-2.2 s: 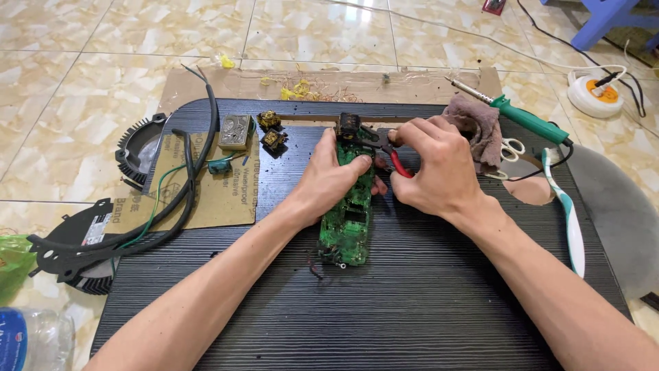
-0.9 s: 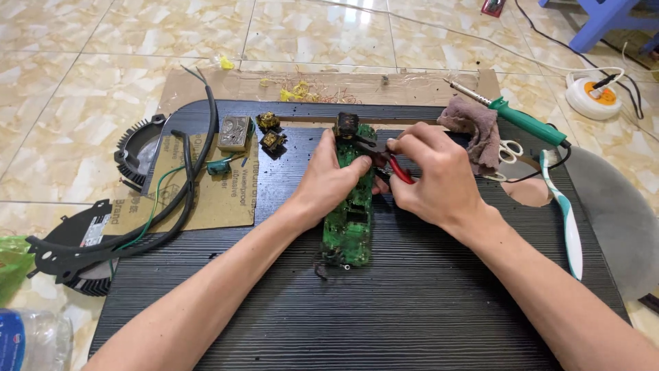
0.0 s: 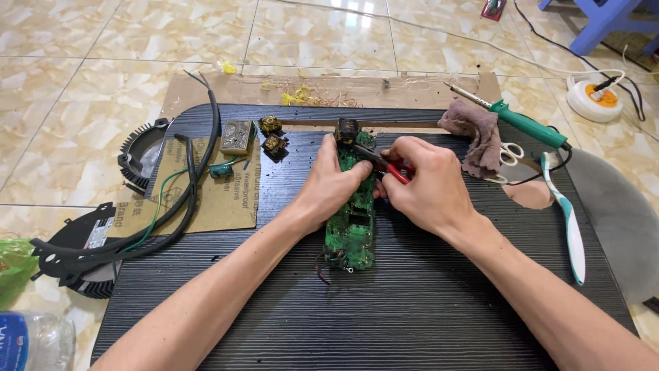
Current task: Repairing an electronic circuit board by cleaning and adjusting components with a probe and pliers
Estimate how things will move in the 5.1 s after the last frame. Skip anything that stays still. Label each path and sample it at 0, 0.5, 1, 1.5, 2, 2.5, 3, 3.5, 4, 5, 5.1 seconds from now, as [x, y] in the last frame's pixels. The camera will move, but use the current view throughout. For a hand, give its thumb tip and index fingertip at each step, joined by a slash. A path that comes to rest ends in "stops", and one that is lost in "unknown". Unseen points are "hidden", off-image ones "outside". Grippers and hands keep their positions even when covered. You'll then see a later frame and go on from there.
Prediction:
red-handled pliers: [386, 165] [388, 162] [387, 159] [387, 157] [388, 156] [391, 158] [395, 154] [389, 156] [391, 150] [392, 141] [391, 138]
left hand: [364, 170]/[352, 149] [375, 168]/[366, 148] [368, 163]/[358, 143] [368, 160]/[359, 145] [361, 161]/[353, 146] [361, 161]/[354, 145] [370, 168]/[336, 127] [368, 157]/[358, 142] [369, 155]/[360, 141] [370, 159]/[364, 143] [370, 162]/[369, 145]
right hand: [387, 175]/[390, 165] [396, 170]/[393, 156] [395, 170]/[389, 162] [391, 168]/[397, 157] [384, 175]/[382, 169] [394, 171]/[396, 165] [405, 165]/[416, 158] [401, 173]/[401, 154] [405, 169]/[412, 168] [396, 161]/[407, 162] [400, 160]/[406, 161]

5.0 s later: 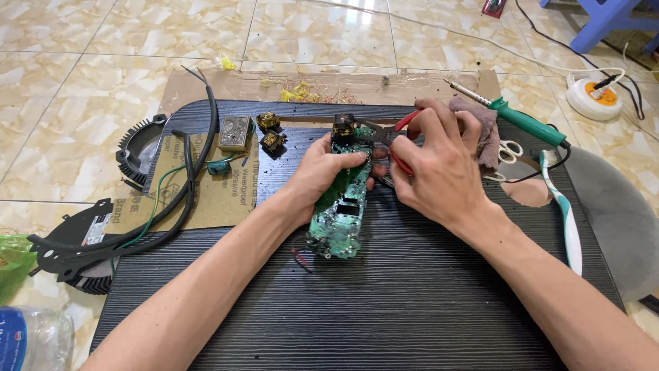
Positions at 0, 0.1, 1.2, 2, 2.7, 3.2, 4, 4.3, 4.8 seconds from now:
green circuit board: [342, 197] [339, 197] [336, 202] [338, 205] [338, 208] [331, 206] [320, 204] [335, 205] [337, 205]
red-handled pliers: [391, 137] [390, 134] [392, 139] [397, 136] [409, 134] [398, 141] [397, 144] [406, 138] [405, 132]
black and yellow transformer: [344, 127] [345, 128] [354, 136] [360, 123] [368, 123] [358, 138] [355, 143] [365, 121] [363, 116]
left hand: [370, 156]/[364, 140] [370, 158]/[368, 142] [367, 176]/[366, 161] [373, 173]/[373, 154] [374, 179]/[376, 153] [371, 176]/[378, 161] [367, 174]/[373, 162] [376, 176]/[377, 147] [376, 179]/[377, 146]
right hand: [395, 158]/[406, 159] [400, 157]/[406, 158] [403, 160]/[393, 137] [402, 154]/[396, 137] [413, 145]/[412, 133] [411, 160]/[397, 140] [414, 161]/[392, 145] [408, 150]/[403, 132] [413, 148]/[409, 129]

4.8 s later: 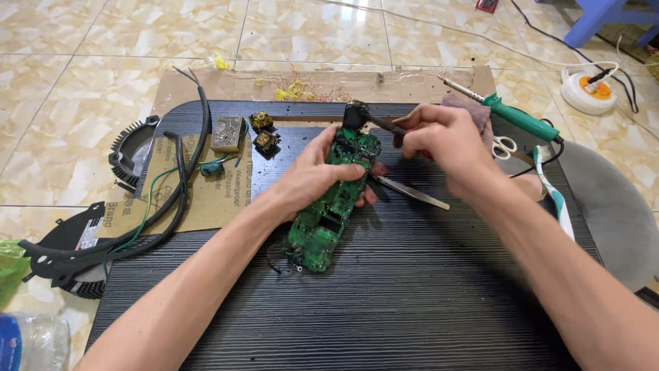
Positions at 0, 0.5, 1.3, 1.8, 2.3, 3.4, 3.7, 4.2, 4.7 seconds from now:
red-handled pliers: [398, 130] [399, 131] [397, 135] [405, 141] [401, 141] [399, 148] [399, 148] [387, 128] [387, 129]
black and yellow transformer: [355, 114] [353, 119] [358, 128] [368, 122] [367, 119] [365, 121] [366, 121] [356, 125] [355, 126]
left hand: [370, 177]/[370, 145] [361, 177]/[367, 149] [364, 183]/[371, 159] [376, 188]/[370, 141] [373, 186]/[372, 137] [374, 182]/[364, 132] [372, 188]/[371, 136] [363, 176]/[371, 145] [364, 177]/[372, 149]
right hand: [407, 145]/[402, 127] [405, 152]/[395, 127] [395, 146]/[394, 133] [404, 143]/[408, 139] [402, 143]/[403, 141] [404, 132]/[386, 141] [401, 135]/[392, 145] [392, 136]/[388, 124] [394, 136]/[389, 125]

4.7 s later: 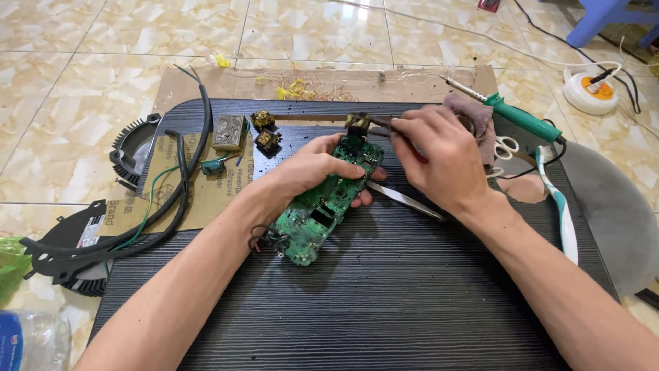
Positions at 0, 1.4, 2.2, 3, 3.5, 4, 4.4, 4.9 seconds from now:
red-handled pliers: [389, 128] [392, 127] [391, 129] [391, 128] [400, 128] [406, 146] [447, 136] [447, 136]
right hand: [396, 135]/[392, 124] [399, 131]/[395, 125] [400, 133]/[395, 128] [399, 131]/[395, 125] [401, 140]/[400, 119] [404, 135]/[399, 120] [366, 134]/[368, 119] [362, 141]/[367, 120]

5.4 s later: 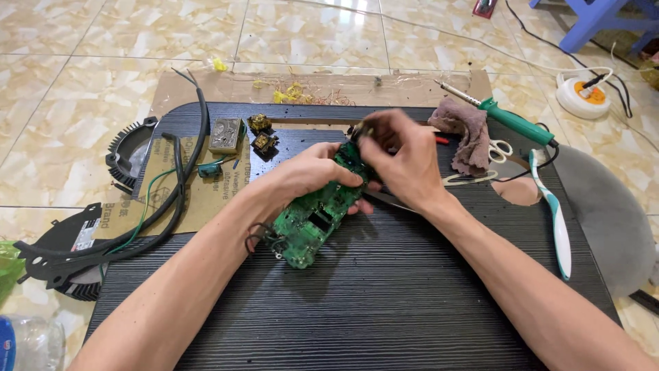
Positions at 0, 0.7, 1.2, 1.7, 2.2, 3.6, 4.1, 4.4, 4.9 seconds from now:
green circuit board: [320, 208] [293, 209] [309, 214] stops
black and yellow transformer: [359, 134] [381, 129] [379, 139] [345, 141] [351, 158] [354, 158] stops
metal tweezers: [397, 203] [397, 203] [397, 203] [388, 198] [402, 126] [409, 149] [401, 141] [412, 139] [413, 139]
left hand: [365, 187]/[366, 161] [325, 176]/[316, 133] [326, 159]/[320, 130] [359, 156]/[351, 129] [368, 171]/[353, 142] [360, 172]/[353, 152] [361, 166]/[350, 155] stops
right hand: [361, 140]/[364, 120] [388, 126]/[389, 115] [391, 129]/[388, 125] [392, 198]/[394, 189] [408, 126]/[411, 130] [385, 145]/[380, 141] [384, 145]/[385, 136] stops

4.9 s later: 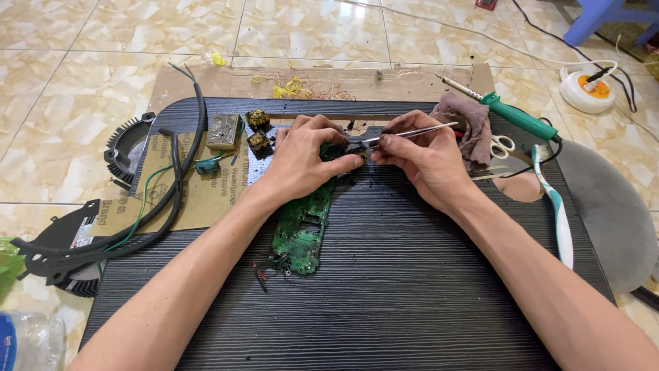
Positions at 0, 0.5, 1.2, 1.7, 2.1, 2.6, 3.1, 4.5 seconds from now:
metal tweezers: [411, 133] [412, 132] [412, 132] [411, 135] [404, 146] [396, 162] [398, 148] [420, 129]
right hand: [382, 140]/[386, 129] [385, 137]/[389, 128] [383, 135]/[385, 127] [375, 143]/[381, 136] [373, 147]/[378, 137] [360, 151]/[365, 149] [368, 145]/[372, 140] [394, 136]/[395, 124]

